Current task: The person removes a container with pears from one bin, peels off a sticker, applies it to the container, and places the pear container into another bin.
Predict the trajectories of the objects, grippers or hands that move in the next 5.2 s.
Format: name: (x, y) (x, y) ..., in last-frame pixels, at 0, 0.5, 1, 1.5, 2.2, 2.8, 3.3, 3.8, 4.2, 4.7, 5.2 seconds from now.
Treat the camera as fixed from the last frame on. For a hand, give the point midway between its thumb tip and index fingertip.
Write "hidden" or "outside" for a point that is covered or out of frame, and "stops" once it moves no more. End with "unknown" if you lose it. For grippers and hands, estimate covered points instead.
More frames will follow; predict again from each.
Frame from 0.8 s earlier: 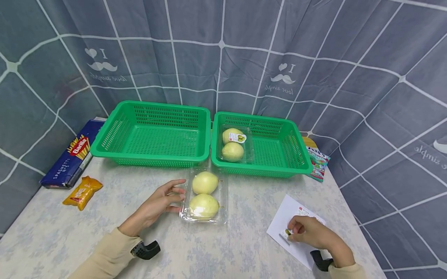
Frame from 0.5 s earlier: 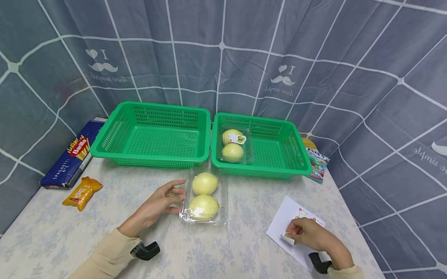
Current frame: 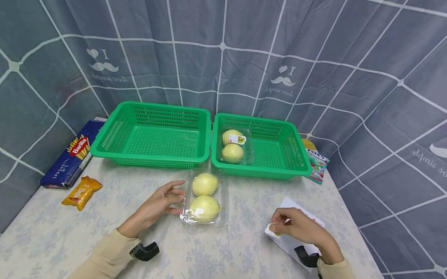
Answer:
white pear label sticker: (272, 230) (235, 209) (212, 205) (207, 197) (206, 191) (207, 193) (206, 193) (207, 193) (207, 192) (206, 193) (210, 196)
left hand: (181, 189) (190, 184) (207, 195) (196, 193) (194, 188) (196, 188) (195, 191) (195, 193) (193, 190) (186, 183) (189, 185)
right hand: (271, 229) (234, 208) (212, 205) (212, 194) (211, 186) (210, 188) (213, 190) (217, 190) (220, 190) (223, 186) (227, 187)

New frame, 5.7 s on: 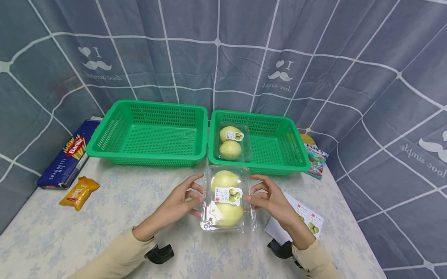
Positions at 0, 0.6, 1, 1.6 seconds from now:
clear plastic container of two pears: (228, 199) (251, 167) (264, 145) (276, 137)
white pear label sticker: (228, 195) (252, 164) (265, 140) (277, 132)
left hand: (201, 186) (224, 155) (239, 133) (254, 126)
right hand: (245, 186) (271, 156) (283, 134) (290, 129)

